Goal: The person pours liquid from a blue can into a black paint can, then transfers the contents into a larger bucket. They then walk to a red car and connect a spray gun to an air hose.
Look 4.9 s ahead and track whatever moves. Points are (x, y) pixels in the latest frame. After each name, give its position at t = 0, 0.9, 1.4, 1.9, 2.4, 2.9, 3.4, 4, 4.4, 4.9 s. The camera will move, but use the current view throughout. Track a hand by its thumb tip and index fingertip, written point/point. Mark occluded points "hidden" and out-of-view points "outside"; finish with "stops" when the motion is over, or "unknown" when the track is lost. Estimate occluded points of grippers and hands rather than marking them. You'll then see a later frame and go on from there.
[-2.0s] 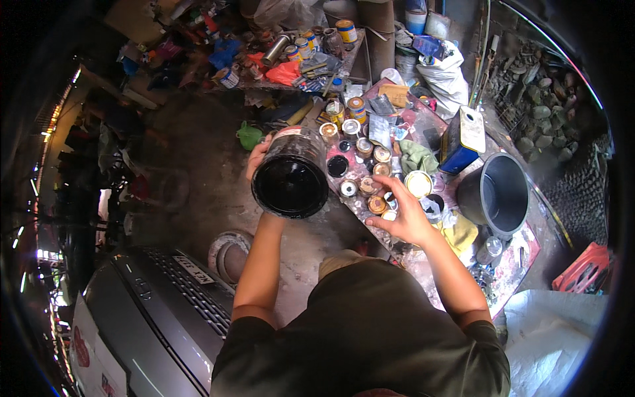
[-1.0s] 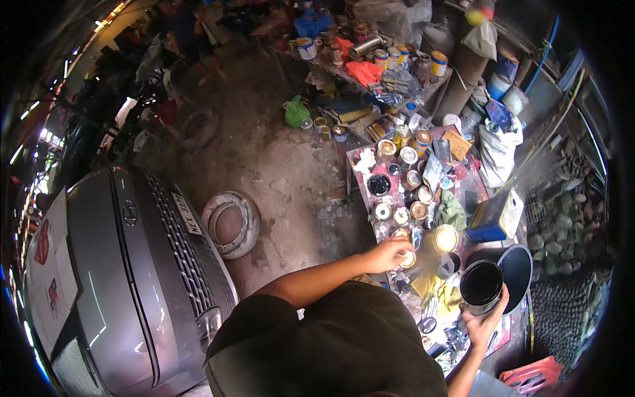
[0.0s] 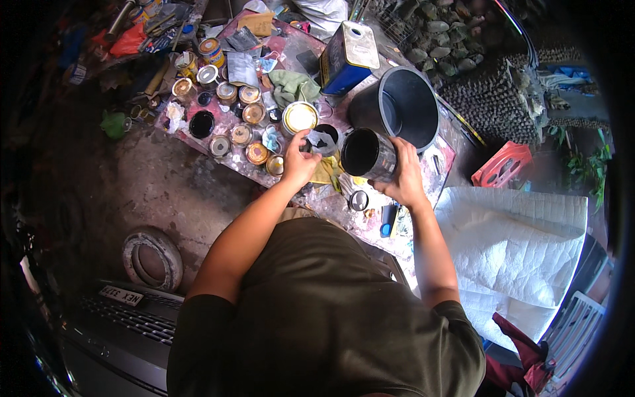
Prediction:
black paint can: (368, 155) (346, 137) (342, 136) (342, 136) (342, 135) stops
right hand: (380, 182)/(392, 137) (367, 160)/(361, 114) (366, 155)/(352, 112) (367, 153)/(350, 110) (367, 151)/(349, 110) (365, 149)/(343, 109) stops

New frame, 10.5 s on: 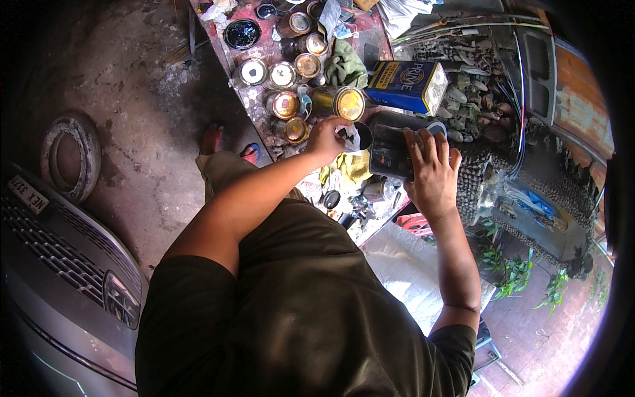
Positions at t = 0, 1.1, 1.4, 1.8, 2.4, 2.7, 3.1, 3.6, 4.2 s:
black paint can: (394, 152) (379, 156) (382, 164) (374, 180) (370, 179) (354, 176) (364, 172) (363, 173) (370, 176)
paint-stained strainer cloth: (350, 138) (344, 137) (343, 136) (331, 131) (326, 129) (328, 127) stops
left hand: (342, 140)/(349, 126) (334, 138)/(345, 124) (333, 138)/(342, 124) (321, 138)/(327, 119) (319, 137)/(326, 117) (319, 135)/(326, 118) (324, 133)/(332, 115) stops
right hand: (418, 173)/(410, 128) (379, 181)/(405, 147) (367, 184)/(407, 167) (357, 182)/(403, 178) (356, 185)/(390, 175) (338, 187)/(372, 171) (345, 183)/(381, 169) (341, 185)/(380, 174) (348, 186)/(387, 180)

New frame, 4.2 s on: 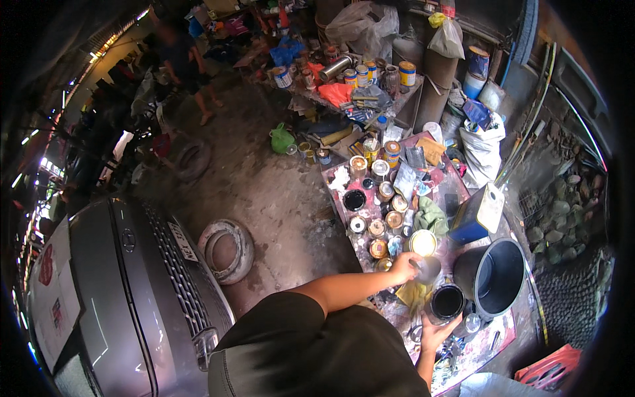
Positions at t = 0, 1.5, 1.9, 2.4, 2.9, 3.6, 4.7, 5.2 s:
black paint can: (446, 304) (458, 312) (455, 317) (455, 319) (447, 309) (448, 301) (445, 304) (452, 300)
spray gun with black cup: (429, 268) (433, 276) (432, 277) (439, 276) (444, 280) (444, 280) (445, 262) (442, 266)
paint-stained strainer cloth: (421, 268) (425, 277) (424, 278) (423, 283) (425, 294) (423, 280) (413, 275) (423, 282)
left hand: (416, 272)/(422, 259) (422, 282)/(426, 264) (420, 290)/(427, 265) (415, 290)/(421, 271) (419, 289)/(427, 281) (416, 281)/(420, 268) (416, 288)/(416, 263) (426, 295)/(426, 267)
right hand: (425, 313)/(461, 306) (435, 324)/(472, 315) (431, 328)/(469, 318) (430, 328)/(468, 319) (428, 322)/(461, 315) (427, 310)/(455, 300) (426, 318)/(460, 304) (448, 328)/(474, 289)

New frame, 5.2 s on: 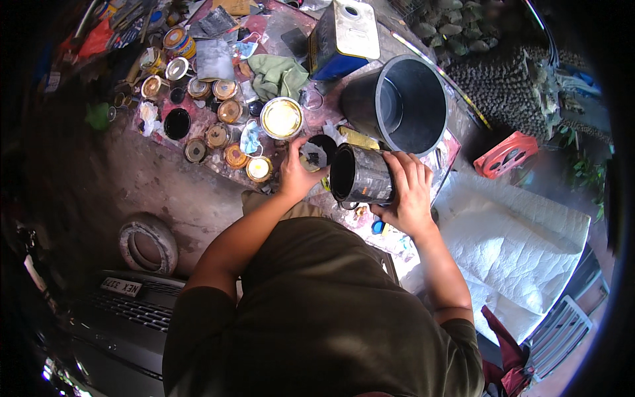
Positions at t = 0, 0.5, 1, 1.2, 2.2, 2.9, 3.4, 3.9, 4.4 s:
black paint can: (363, 175) (378, 178) (429, 202) (461, 222) (513, 291) (533, 273) (556, 272) (538, 308) (533, 293)
spray gun with black cup: (320, 153) (315, 174) (344, 192) (365, 193) (397, 190) (408, 183) (417, 178) (413, 180) (409, 183)
paint-stained strainer cloth: (314, 157) (329, 167) (364, 174) (379, 175) (405, 179) (412, 179) (418, 177) (413, 179) (410, 180)
left hand: (327, 168)/(306, 138) (339, 181)/(322, 146) (372, 201)/(359, 143) (383, 208)/(369, 138) (397, 215)/(388, 140) (411, 209)/(387, 148) (413, 204)/(400, 133) (411, 203)/(388, 147) (408, 205)/(387, 149)
right hand: (379, 207)/(387, 153) (403, 212)/(402, 150) (472, 221)/(445, 185) (516, 241)/(484, 227) (497, 360)/(537, 330) unknown

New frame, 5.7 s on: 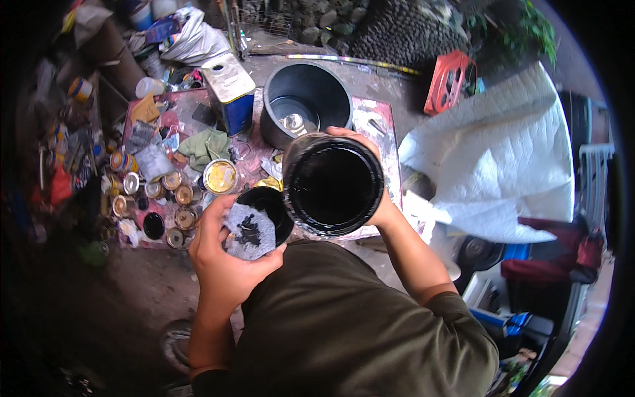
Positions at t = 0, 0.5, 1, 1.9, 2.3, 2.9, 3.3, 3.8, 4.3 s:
black paint can: (332, 183) (336, 186) (345, 136) outside outside outside (371, 0) (372, 21) (383, 37)
spray gun with black cup: (264, 217) (268, 214) (283, 192) (310, 78) (300, 75) (297, 94) (307, 96) (304, 106) (318, 113)
paint-stained strainer cloth: (249, 231) (256, 229) (270, 202) (283, 61) (268, 62) (273, 86) (283, 92) (283, 102) (284, 110)
left hand: (274, 243)/(234, 198) (283, 245)/(240, 195) (300, 220)/(254, 169) (332, 116)/(288, 50) (316, 114)/(259, 52) (314, 129)/(261, 72) (316, 129)/(270, 69) (326, 141)/(279, 82) (326, 156)/(284, 92)
right hand: (321, 217)/(345, 135) (323, 215)/(354, 141) (353, 145)/(379, 94) unknown

